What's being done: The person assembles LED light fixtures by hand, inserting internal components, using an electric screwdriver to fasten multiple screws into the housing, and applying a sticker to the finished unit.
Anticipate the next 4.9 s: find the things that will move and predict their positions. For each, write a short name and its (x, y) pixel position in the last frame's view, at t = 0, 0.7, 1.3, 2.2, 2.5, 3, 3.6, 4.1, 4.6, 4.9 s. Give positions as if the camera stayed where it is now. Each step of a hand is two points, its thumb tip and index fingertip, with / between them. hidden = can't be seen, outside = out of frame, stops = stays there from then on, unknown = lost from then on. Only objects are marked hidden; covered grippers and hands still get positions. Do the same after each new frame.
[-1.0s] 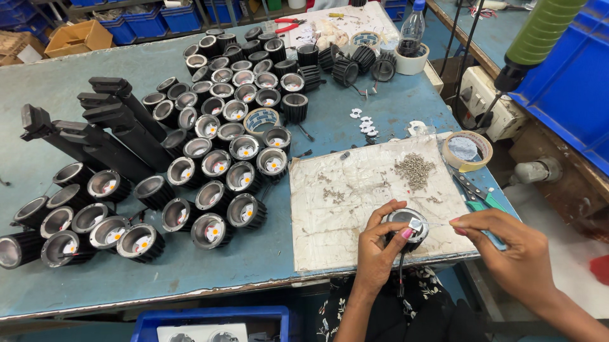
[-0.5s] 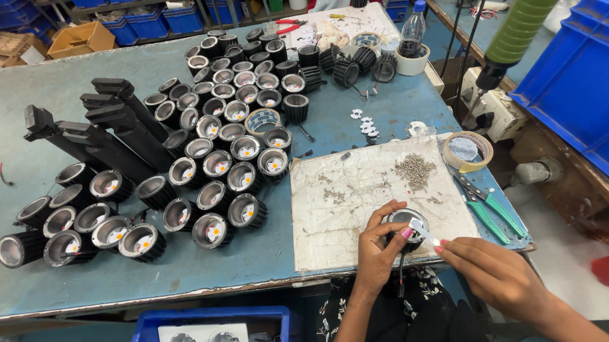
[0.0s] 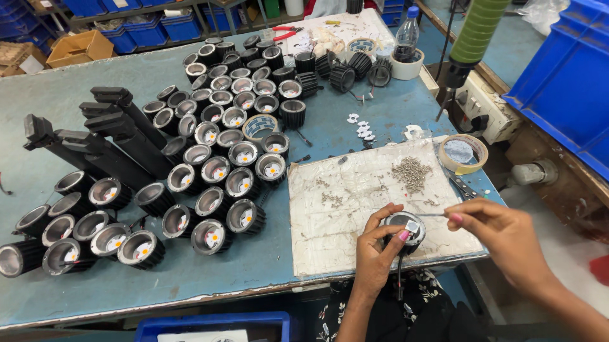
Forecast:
black round light housing with silver rim: (403, 231) (400, 227) (409, 256) (411, 260) (409, 256) (408, 250) (406, 249) (408, 252) stops
thin metal paste spatula: (433, 215) (459, 151) hidden hidden hidden hidden hidden hidden hidden hidden
small square LED chip: (412, 226) (406, 224) (415, 267) hidden hidden hidden hidden (410, 249) stops
left hand: (406, 233)/(411, 231) (411, 239)/(410, 231) (420, 285)/(422, 266) (423, 285)/(404, 257) (424, 280)/(403, 255) (425, 275)/(406, 250) (423, 275)/(403, 245) (422, 276)/(402, 245) (422, 281)/(405, 253) (422, 282)/(402, 256)
right hand: (459, 219)/(452, 214) (467, 160)/(467, 148) (427, 267)/(421, 263) (428, 258)/(429, 256) (425, 256)/(428, 255) (423, 251)/(422, 251) (418, 258)/(419, 247) (414, 250)/(411, 246) (434, 262)/(416, 251) (438, 265)/(414, 253)

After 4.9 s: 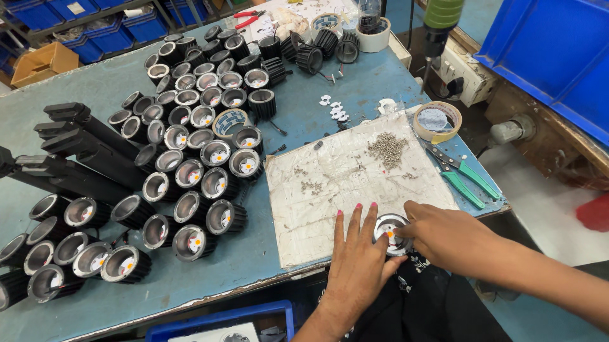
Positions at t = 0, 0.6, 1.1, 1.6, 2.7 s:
white plastic LED holder: (324, 100) (324, 100) (324, 100) (310, 102) (395, 224)
left hand: (404, 262)/(384, 239) (402, 263)/(384, 238) (401, 263)/(378, 223) (398, 262)/(373, 221) (401, 262)/(369, 218)
right hand: (418, 244)/(394, 234) (421, 248)/(398, 236) (345, 107)/(341, 98) (318, 107)/(326, 109) (413, 233)/(399, 209)

